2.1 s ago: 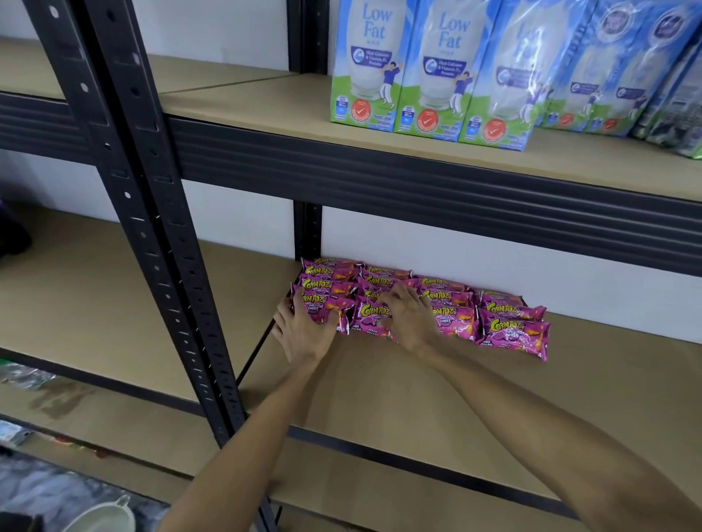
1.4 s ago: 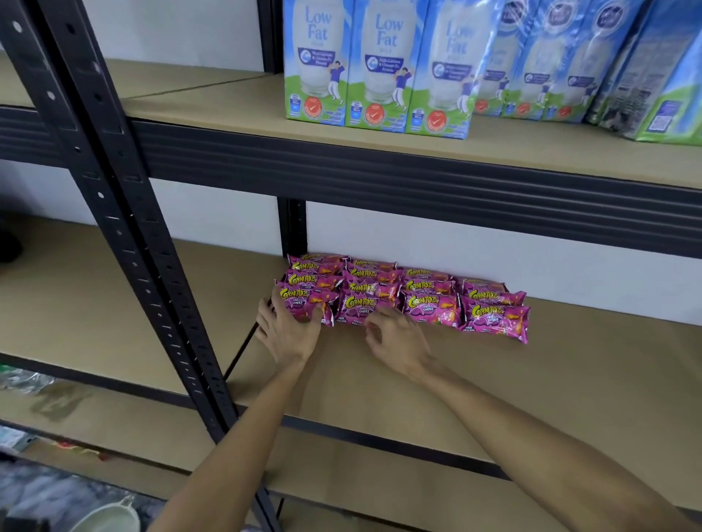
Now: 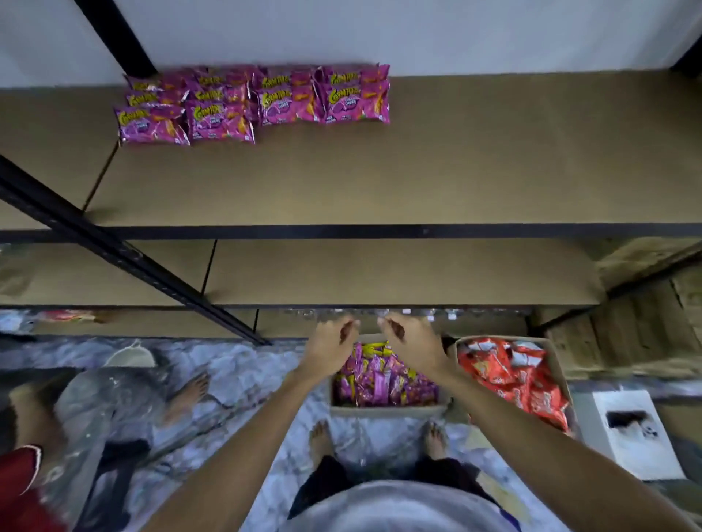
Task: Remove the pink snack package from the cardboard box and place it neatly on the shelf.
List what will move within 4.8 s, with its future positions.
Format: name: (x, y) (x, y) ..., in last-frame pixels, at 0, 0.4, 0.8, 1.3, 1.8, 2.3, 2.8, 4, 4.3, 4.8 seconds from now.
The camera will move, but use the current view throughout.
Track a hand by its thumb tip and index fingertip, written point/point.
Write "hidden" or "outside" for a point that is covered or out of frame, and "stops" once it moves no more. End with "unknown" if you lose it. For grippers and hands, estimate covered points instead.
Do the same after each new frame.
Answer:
pink snack packet: hidden hidden hidden (351, 385) (345, 393) (354, 382) (358, 382) (367, 368) (365, 348) (360, 249)
pink snack packet: (382, 386) (382, 386) (382, 386) (382, 386) (382, 386) (381, 382) (386, 379) (415, 360) (414, 331) (424, 230)
left hand: (355, 322)/(357, 335) (349, 374)/(348, 387) (354, 375)/(354, 383) (353, 385)/(355, 377) (306, 420)/(303, 413) (354, 374)/(353, 366) (358, 370)/(354, 364) (369, 370)/(354, 343) (371, 357)/(359, 336) (351, 250)/(340, 231)
right hand: (383, 319)/(390, 334) (389, 369)/(391, 379) (383, 374)/(382, 381) (388, 382)/(389, 390) (384, 384)/(385, 392) (373, 378)/(388, 385) (386, 378)/(396, 374) (406, 362)/(424, 351) (400, 345)/(406, 341) (410, 245)/(415, 216)

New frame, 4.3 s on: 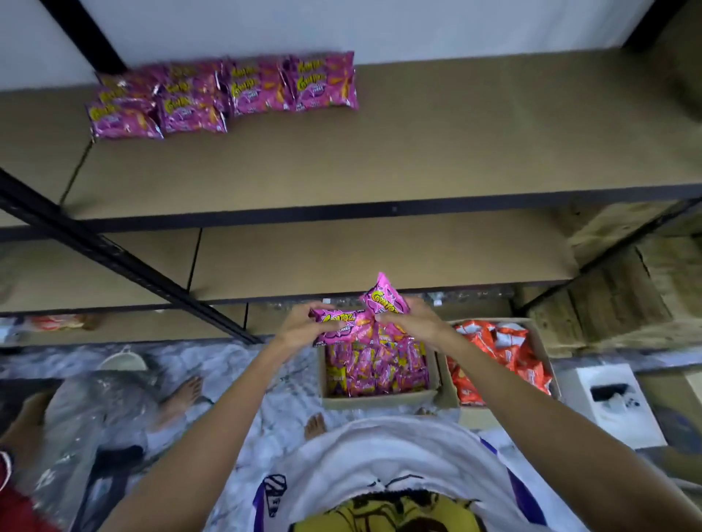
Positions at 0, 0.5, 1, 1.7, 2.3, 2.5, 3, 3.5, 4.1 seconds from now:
pink snack packet: (342, 324) (327, 225) (281, 142) (251, 107) (259, 104) (257, 104) (255, 102) (255, 104) (247, 99)
pink snack packet: (387, 304) (388, 204) (348, 125) (321, 99) (323, 101) (320, 101) (315, 99) (311, 100) (314, 94)
left hand: (348, 332)/(337, 315) (320, 227)/(309, 210) (274, 146)/(261, 129) (247, 104)/(236, 87) (249, 102)/(236, 84) (246, 101)/(233, 85) (243, 109)/(238, 87) (256, 116)/(256, 113) (288, 129)/(291, 132)
right hand: (376, 319)/(382, 316) (376, 219)/(381, 193) (335, 136)/(342, 103) (317, 116)/(328, 82) (325, 120)/(328, 94) (323, 122)/(322, 97) (322, 108)/(314, 86) (316, 108)/(311, 85) (325, 125)/(327, 130)

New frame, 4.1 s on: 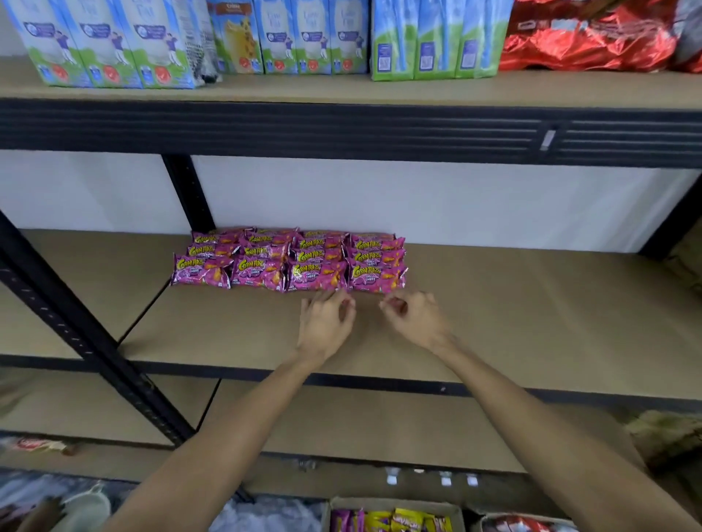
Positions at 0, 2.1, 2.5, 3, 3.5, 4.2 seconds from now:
pink snack packet: hidden outside outside outside outside (438, 531)
left hand: (349, 303)/(349, 304) outside outside outside outside outside/(364, 502)
right hand: (383, 304)/(384, 307) outside outside outside outside outside

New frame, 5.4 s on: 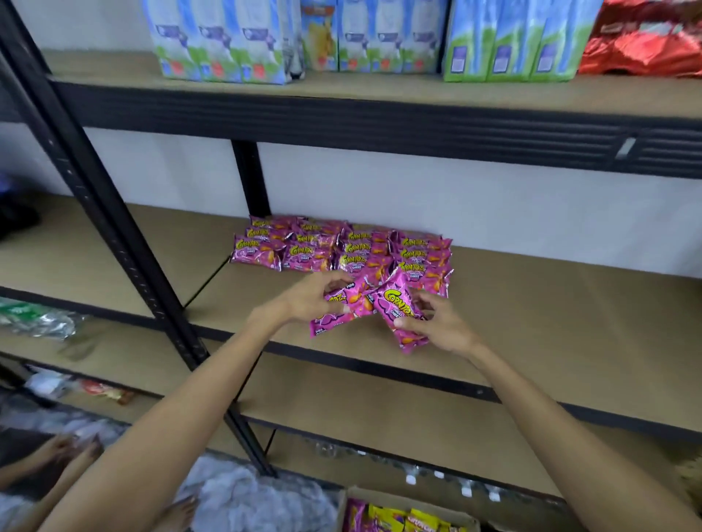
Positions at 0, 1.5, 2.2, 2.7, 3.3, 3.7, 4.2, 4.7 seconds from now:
pink snack packet: (344, 304) (267, 270) (267, 270) (266, 270) (253, 266) stops
pink snack packet: (399, 310) (308, 270) stops
left hand: (350, 312)/(352, 282) (243, 261)/(258, 243) (241, 263)/(249, 248) (234, 266)/(247, 252) (249, 270)/(252, 268) (321, 283)/(324, 286) (446, 383)/(436, 400) (423, 509)/(415, 531)
right hand: (393, 325)/(398, 300) (296, 278)/(306, 261) (296, 269)/(303, 254) (300, 270)/(302, 251) (298, 271)/(293, 265) (347, 292)/(343, 291) (460, 391)/(456, 399) (449, 519)/outside

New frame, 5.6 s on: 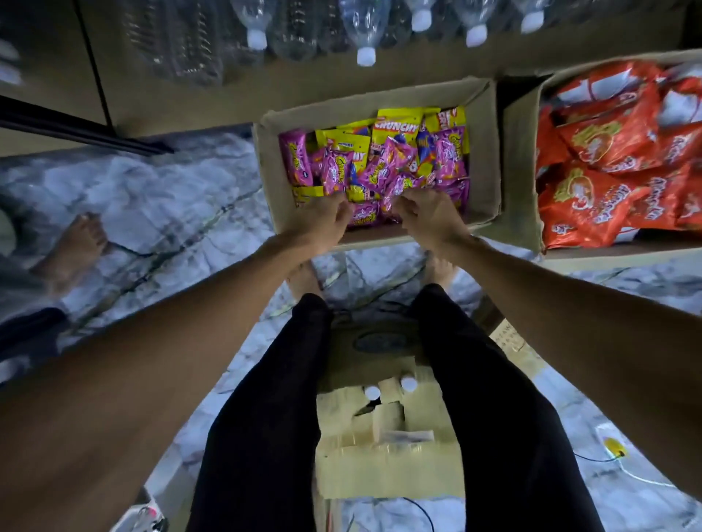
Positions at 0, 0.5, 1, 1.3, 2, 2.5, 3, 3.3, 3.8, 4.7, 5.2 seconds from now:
pink snack packet: (335, 171) (342, 173) (341, 183) (345, 174) (312, 212) hidden hidden hidden hidden hidden hidden
pink snack packet: (386, 166) (384, 164) (384, 183) (388, 187) (440, 195) hidden hidden hidden hidden hidden hidden
left hand: (350, 202)/(344, 214) (334, 193)/(326, 172) (307, 214)/(303, 195) (351, 185)/(330, 152) (338, 202)/(309, 198) unknown
right hand: (393, 196)/(403, 215) (376, 180)/(384, 184) (391, 186)/(391, 158) (390, 194)/(400, 168) (397, 205)/(458, 150) unknown

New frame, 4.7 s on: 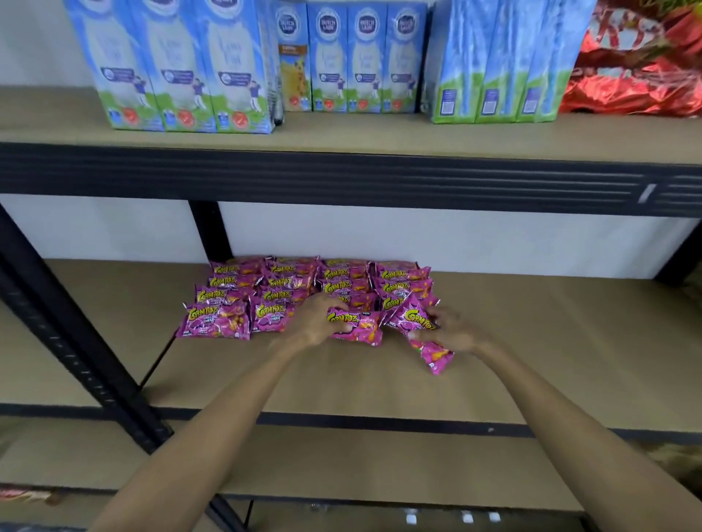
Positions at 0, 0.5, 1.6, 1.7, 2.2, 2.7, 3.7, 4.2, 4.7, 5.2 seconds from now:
pink snack packet: (353, 326) (353, 324) (356, 324) (357, 323) (358, 325) (374, 333) hidden hidden hidden hidden
pink snack packet: (418, 329) (411, 324) (403, 321) (403, 321) (411, 325) (434, 333) hidden hidden hidden hidden
left hand: (352, 327)/(348, 309) (347, 326)/(344, 305) (351, 328)/(351, 310) (350, 329)/(350, 309) (348, 336)/(351, 336) (422, 404)/(414, 432) outside unknown
right hand: (405, 335)/(415, 316) (407, 338)/(409, 305) (408, 335)/(404, 309) (411, 337)/(406, 312) (412, 343)/(406, 318) (456, 407)/(451, 413) outside outside outside outside

